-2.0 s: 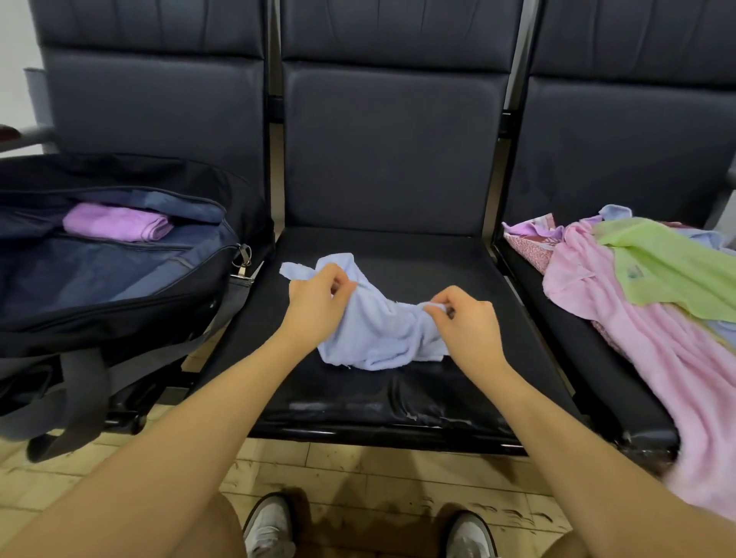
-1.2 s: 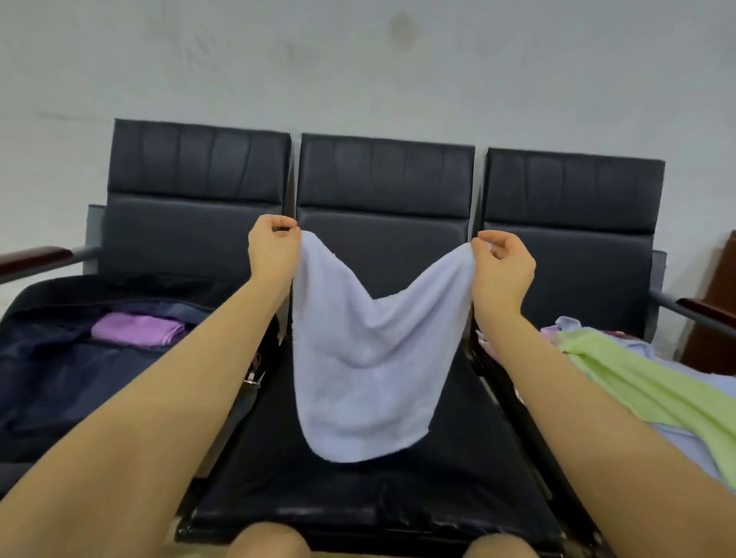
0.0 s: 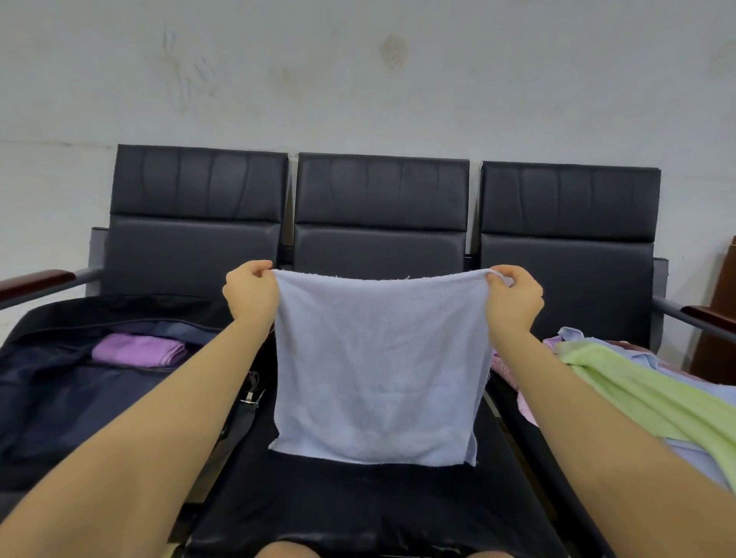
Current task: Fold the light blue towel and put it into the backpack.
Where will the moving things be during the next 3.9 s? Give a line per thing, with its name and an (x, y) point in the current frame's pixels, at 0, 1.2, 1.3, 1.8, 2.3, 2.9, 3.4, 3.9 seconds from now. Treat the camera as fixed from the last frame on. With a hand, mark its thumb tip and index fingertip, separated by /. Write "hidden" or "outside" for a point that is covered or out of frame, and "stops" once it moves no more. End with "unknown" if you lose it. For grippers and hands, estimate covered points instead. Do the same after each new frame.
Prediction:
light blue towel: (379, 368) (386, 370) (385, 378) (388, 348) (380, 321) (379, 418) (381, 416) (378, 433)
left hand: (259, 277)/(268, 261) (265, 229)/(261, 236) (270, 245)/(269, 250) (307, 266)/(307, 268) (287, 294)/(288, 297) (297, 369)/(297, 374) (313, 356)/(308, 355) (361, 425)/(351, 398)
right hand: (498, 277)/(491, 270) (525, 242)/(519, 244) (518, 257)/(516, 258) (478, 273)/(475, 278) (477, 294)/(477, 299) (462, 376)/(462, 378) (452, 369)/(454, 369) (403, 420)/(408, 397)

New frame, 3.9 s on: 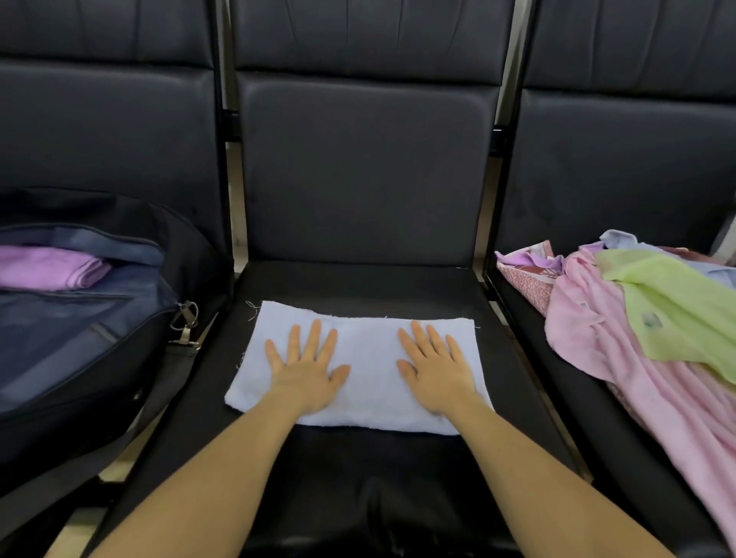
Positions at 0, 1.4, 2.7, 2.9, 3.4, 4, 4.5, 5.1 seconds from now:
light blue towel: (366, 370) (329, 393) (377, 397) (377, 395) (375, 389) (373, 395) (361, 389) (344, 382)
left hand: (344, 363)/(331, 327) (296, 343)/(316, 321) (361, 343)/(360, 337) (353, 335)/(366, 334) (363, 338)/(360, 338) (342, 340)/(330, 324) (341, 370)/(333, 335) (303, 430)/(314, 390)
right hand: (399, 357)/(405, 325) (347, 392)/(337, 368) (414, 349)/(427, 342) (416, 341)/(421, 336) (406, 329)/(407, 329) (401, 335)/(413, 325) (379, 370)/(384, 341) (329, 379)/(351, 345)

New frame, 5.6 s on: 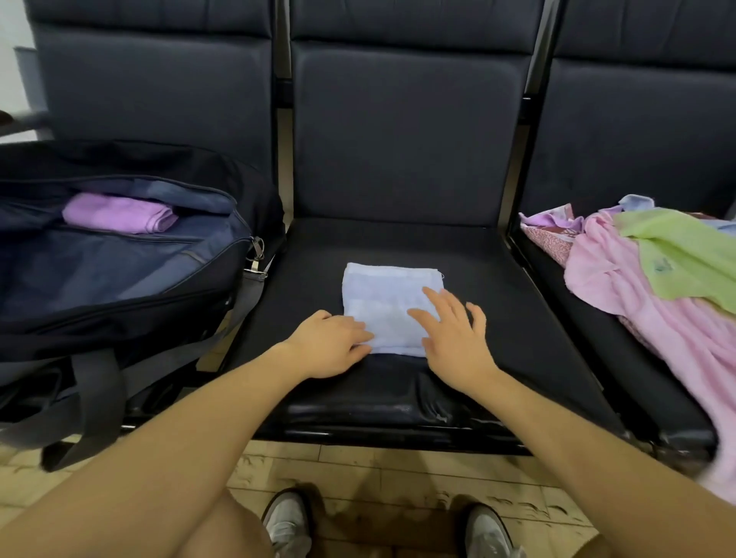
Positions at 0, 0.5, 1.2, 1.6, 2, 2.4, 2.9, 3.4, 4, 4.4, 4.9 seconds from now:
light blue towel: (391, 309) (399, 309) (398, 303) (397, 292) (392, 293) (394, 296) (372, 282) (268, 237) (196, 199) (214, 221) (214, 220)
left hand: (368, 343)/(366, 339) (395, 346)/(375, 339) (370, 315)/(362, 317) (359, 277)/(347, 269) (356, 264)/(343, 256) (354, 277)/(349, 267) (326, 275)/(328, 261) (203, 227)/(206, 208) (133, 206)/(143, 191) (182, 216)/(174, 205) (199, 220)/(206, 206)
right hand: (435, 350)/(417, 322) (427, 348)/(426, 339) (424, 333)/(433, 329) (434, 286)/(438, 282) (428, 274)/(440, 273) (417, 282)/(443, 287) (402, 265)/(414, 271) (285, 213)/(307, 217) (216, 189)/(224, 167) (232, 214)/(240, 197) (230, 206)/(229, 193)

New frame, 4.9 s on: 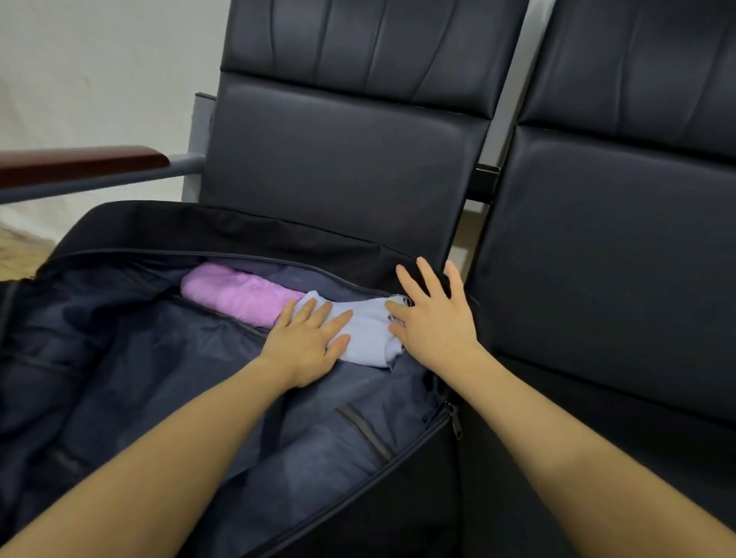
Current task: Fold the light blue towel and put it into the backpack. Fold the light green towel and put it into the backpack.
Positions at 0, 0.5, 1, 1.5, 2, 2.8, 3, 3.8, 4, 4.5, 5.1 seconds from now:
left hand: (345, 335)/(349, 307) (356, 336)/(353, 305) (718, 550)/(704, 462) outside outside outside outside (695, 480)/(653, 495) (626, 507)/(614, 445) outside outside/(606, 544)
right hand: (388, 323)/(387, 300) (405, 325)/(402, 292) outside outside outside unknown

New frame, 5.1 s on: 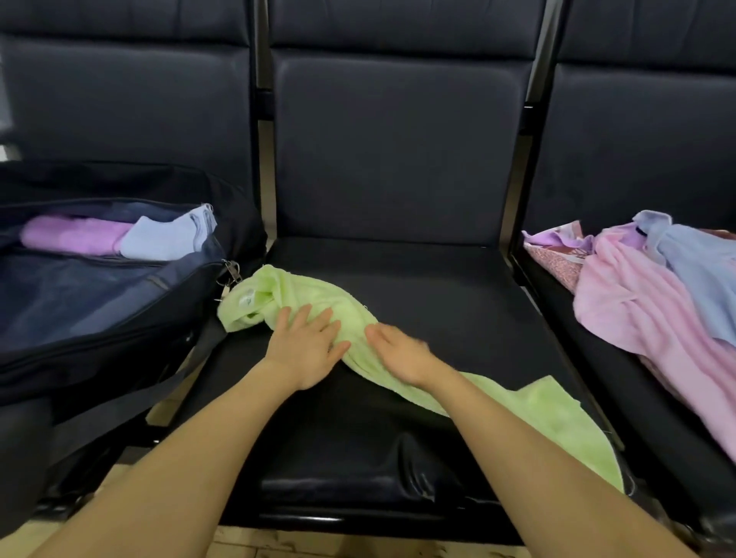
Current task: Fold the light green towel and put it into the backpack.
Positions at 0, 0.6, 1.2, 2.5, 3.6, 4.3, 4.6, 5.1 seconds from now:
light green towel: (397, 370) (390, 360) (394, 351) (357, 346) (370, 366) (424, 321) (400, 236) (384, 217)
left hand: (346, 339)/(340, 315) (355, 341)/(351, 332) (308, 272)/(321, 279) (315, 278)/(304, 292) (308, 254)/(310, 256) (164, 6)/outside outside (124, 23)/outside
right hand: (369, 328)/(359, 339) (394, 327)/(397, 330) (458, 260)/(457, 273) (380, 287)/(381, 290) (427, 280)/(427, 289) (639, 2)/outside outside (682, 45)/outside

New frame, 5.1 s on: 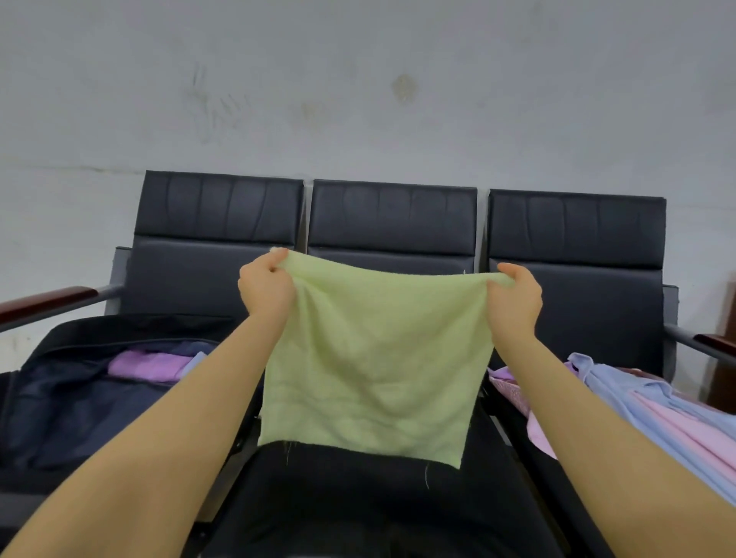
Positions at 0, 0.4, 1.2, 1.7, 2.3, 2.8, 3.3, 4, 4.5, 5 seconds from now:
light green towel: (377, 362) (390, 396) (389, 379) (395, 405) (395, 409) (394, 408) (395, 312) (392, 456) stops
left hand: (269, 277)/(282, 249) (287, 287)/(281, 267) (283, 268)/(279, 277) (272, 269)/(278, 256) (290, 302)/(298, 301) (310, 317)/(317, 318) (306, 275)/(309, 274) (300, 397)/(303, 401) (309, 396)/(309, 397) (350, 445)/(354, 426)
right hand: (502, 290)/(501, 264) (510, 296)/(500, 283) (511, 291)/(501, 289) (531, 306)/(517, 281) (514, 324)/(502, 318) (485, 327)/(479, 327) (485, 292)/(481, 286) (483, 412)/(476, 408) (470, 407)/(466, 407) (417, 433)/(419, 416)

